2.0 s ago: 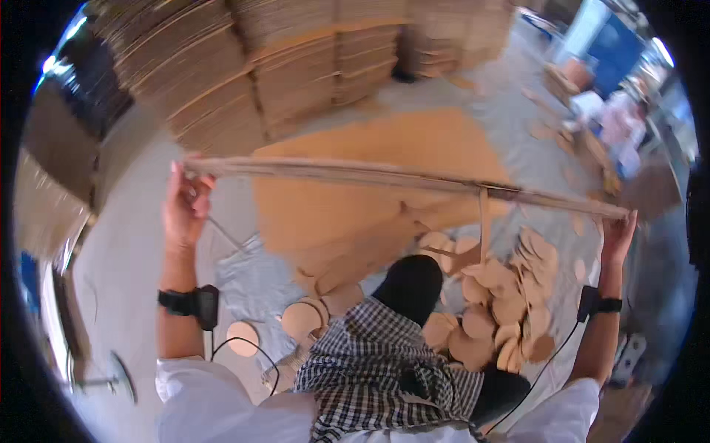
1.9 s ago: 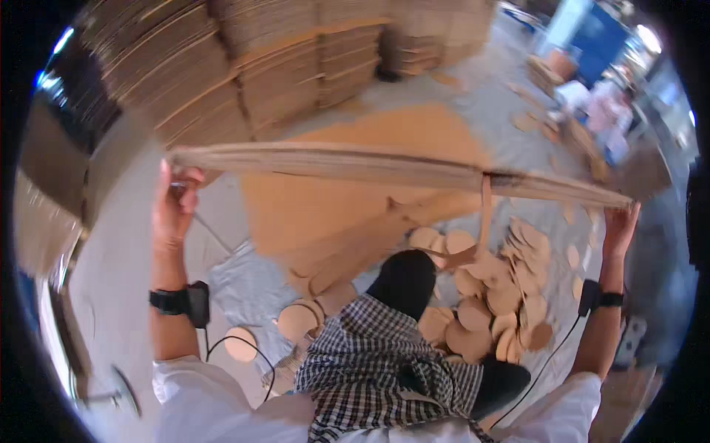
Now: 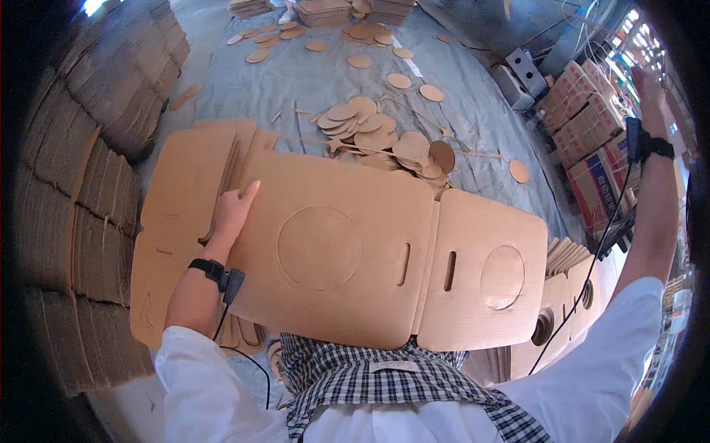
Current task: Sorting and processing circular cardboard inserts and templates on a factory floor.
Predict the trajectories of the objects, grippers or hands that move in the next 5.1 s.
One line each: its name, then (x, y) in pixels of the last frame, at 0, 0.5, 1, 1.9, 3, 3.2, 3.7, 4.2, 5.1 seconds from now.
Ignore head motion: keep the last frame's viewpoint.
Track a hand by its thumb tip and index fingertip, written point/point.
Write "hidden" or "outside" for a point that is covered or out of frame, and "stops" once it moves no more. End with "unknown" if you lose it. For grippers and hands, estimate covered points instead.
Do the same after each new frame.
bundle of die-cut cardboard sheets: (405, 257) (383, 267) (398, 265) (403, 266) (382, 253) (382, 266) (382, 270) (381, 266) (388, 269)
thin metal rod: (209, 235) (188, 295) (210, 235) hidden hidden (501, 232) hidden hidden hidden
left hand: (260, 185)/(246, 202) (228, 239)/(228, 253) (179, 215)/(193, 231) (370, 181)/(354, 210) (524, 266)/(502, 280) (485, 206)/(460, 245) (393, 182)/(385, 220) (469, 241)/(448, 255) (398, 175)/(382, 220)
right hand: (633, 71)/(628, 67) (422, 203)/(440, 207) (427, 200)/(444, 212) (493, 215)/(504, 228) (457, 184)/(477, 189) (461, 186)/(477, 192) (446, 203)/(455, 200) (440, 201)/(452, 206) (444, 200)/(456, 209)

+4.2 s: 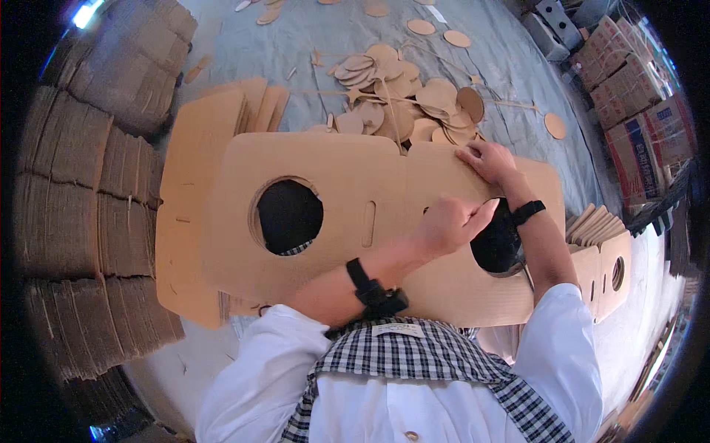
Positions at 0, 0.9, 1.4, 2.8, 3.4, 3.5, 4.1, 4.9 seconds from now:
bundle of die-cut cardboard sheets: (397, 221) (404, 224) (403, 231) (339, 248) (417, 183) (426, 159) (615, 212) (591, 272)
left hand: (488, 200)/(464, 215) (392, 120)/(375, 174) (401, 151)/(390, 197) (365, 290)/(363, 266) (318, 227)/(316, 219) (309, 203)/(307, 197) unknown
right hand: (460, 152)/(475, 157) (465, 151)/(479, 162) (463, 149)/(475, 158) (429, 264)/(426, 259) (628, 167)/(628, 145) (623, 221)/(623, 200) (547, 378)/(549, 363) (527, 244)/(515, 249)

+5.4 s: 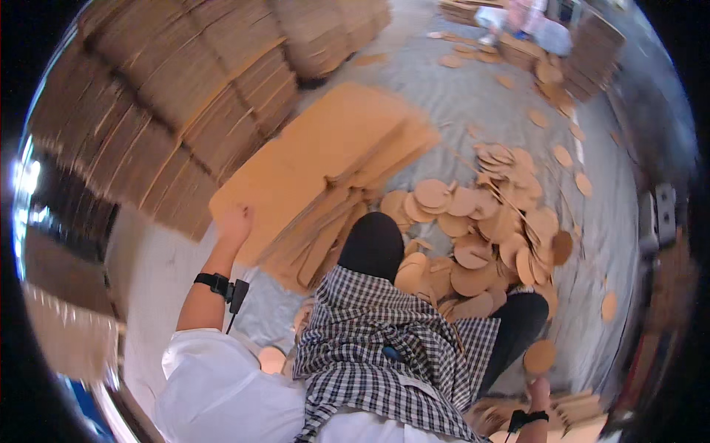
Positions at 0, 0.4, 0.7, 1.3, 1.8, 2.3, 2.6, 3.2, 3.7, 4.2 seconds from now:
bundle of die-cut cardboard sheets: (305, 161) (327, 165) (318, 181) (318, 182) (360, 145) (485, 314) (489, 323) (474, 346) (468, 317) (429, 267)
thin metal rod: hidden hidden hidden (200, 284) hidden hidden hidden hidden (516, 283) hidden
left hand: (252, 208)/(247, 211) (248, 275)/(246, 282) (252, 290)/(255, 298) (169, 261)/(175, 253) (164, 174)/(171, 174) (380, 143)/(367, 151) (422, 152)/(405, 154) (477, 249)/(447, 273) (535, 245)/(491, 278) (561, 372)/(515, 377)
right hand: (528, 382)/(532, 380) (477, 154)/(480, 153) (420, 129)/(428, 125) (482, 63)/(474, 65) (583, 63)/(576, 60) (621, 356)/(627, 355) (543, 282)/(556, 281) (529, 295)/(541, 303) (579, 334)/(578, 353) (551, 288)/(557, 308)

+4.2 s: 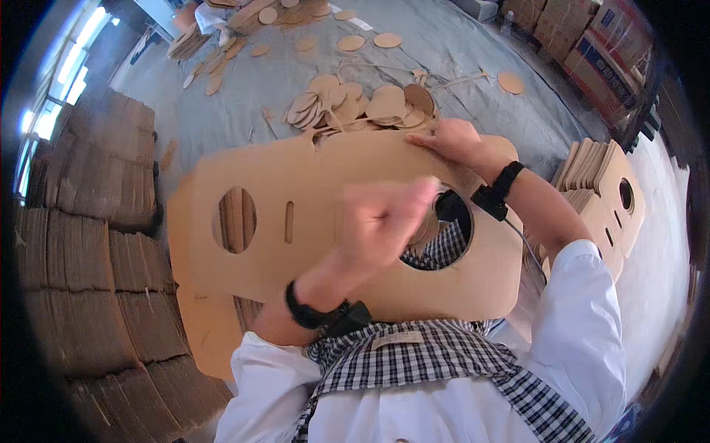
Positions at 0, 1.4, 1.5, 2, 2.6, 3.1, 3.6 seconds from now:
bundle of die-cut cardboard sheets: (333, 221) (338, 221) (348, 225) (350, 226) (349, 223) (373, 195) (379, 195)
left hand: (417, 187)/(401, 226) (360, 189)/(351, 218) (334, 189)/(332, 223) (286, 197)/(301, 236) (221, 198)/(246, 228) (226, 187)/(243, 194) (286, 270)/(275, 241)
right hand: (412, 141)/(442, 145) (388, 154)/(412, 147) (381, 151)/(408, 144) (375, 152)/(402, 141) (373, 153)/(399, 144) (424, 127)/(450, 122) (433, 155)/(461, 160)

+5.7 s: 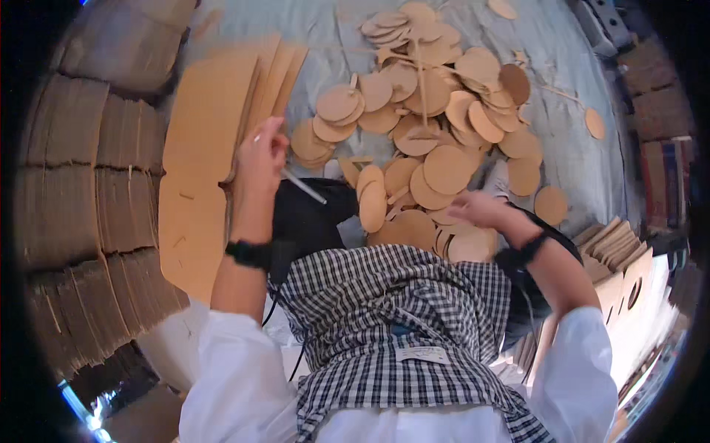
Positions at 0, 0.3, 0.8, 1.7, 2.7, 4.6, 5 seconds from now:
bundle of die-cut cardboard sheets: (197, 177) (197, 177) (197, 177) (206, 186) (175, 179) (512, 267) (520, 277)
thin metal rod: (297, 182) (265, 219) (269, 209) (274, 355) (195, 345) (506, 280) (527, 245)
heap of cardboard discs: (427, 144) (416, 169) (411, 130) (535, 98) stops
left hand: (272, 120)/(281, 121) (207, 175)/(221, 164) (218, 167)/(232, 162) (243, 322)/(240, 328) (163, 330)/(166, 332) (567, 163)/(542, 198) (548, 208)/(524, 213)
right hand: (458, 217)/(467, 211) (405, 265)/(411, 274) (460, 133)/(459, 129) (249, 142)/(259, 143) outside (568, 189)/(575, 186) (566, 196)/(573, 186)

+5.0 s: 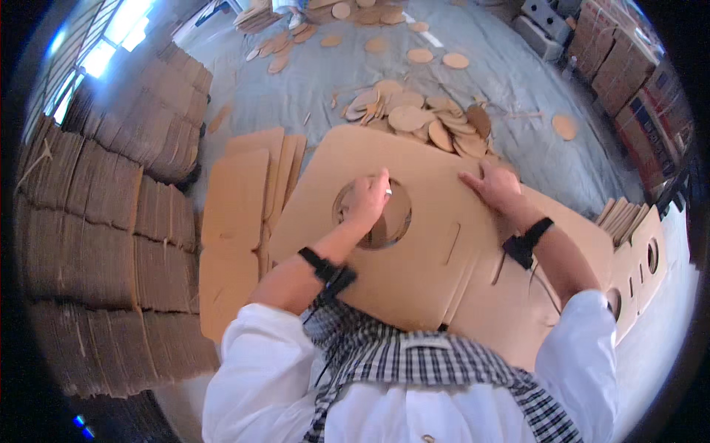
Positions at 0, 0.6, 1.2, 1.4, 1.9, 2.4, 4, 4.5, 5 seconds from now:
bundle of die-cut cardboard sheets: (460, 249) (470, 247) (459, 247) (435, 228) (398, 227) (397, 234) (378, 223) (376, 221) (387, 202)
thin metal rod: (387, 193) (448, 183) (430, 194) (437, 197) (471, 215) (465, 172) (363, 188) hidden hidden
left hand: (385, 168)/(378, 177) (456, 162)/(441, 186) (438, 172)/(426, 194) (411, 159)/(396, 171) (495, 141)/(466, 178) (435, 90)/(425, 124) (333, 126)/(339, 160) (392, 157)/(393, 190) (305, 129)/(320, 156)
right hand: (464, 174)/(484, 168) (575, 213)/(583, 222) (567, 216)/(577, 219) (545, 200)/(558, 209) (490, 191)/(506, 183) (501, 194)/(510, 182) (481, 186)/(497, 180) (442, 168)/(465, 165) (454, 172)/(476, 171)

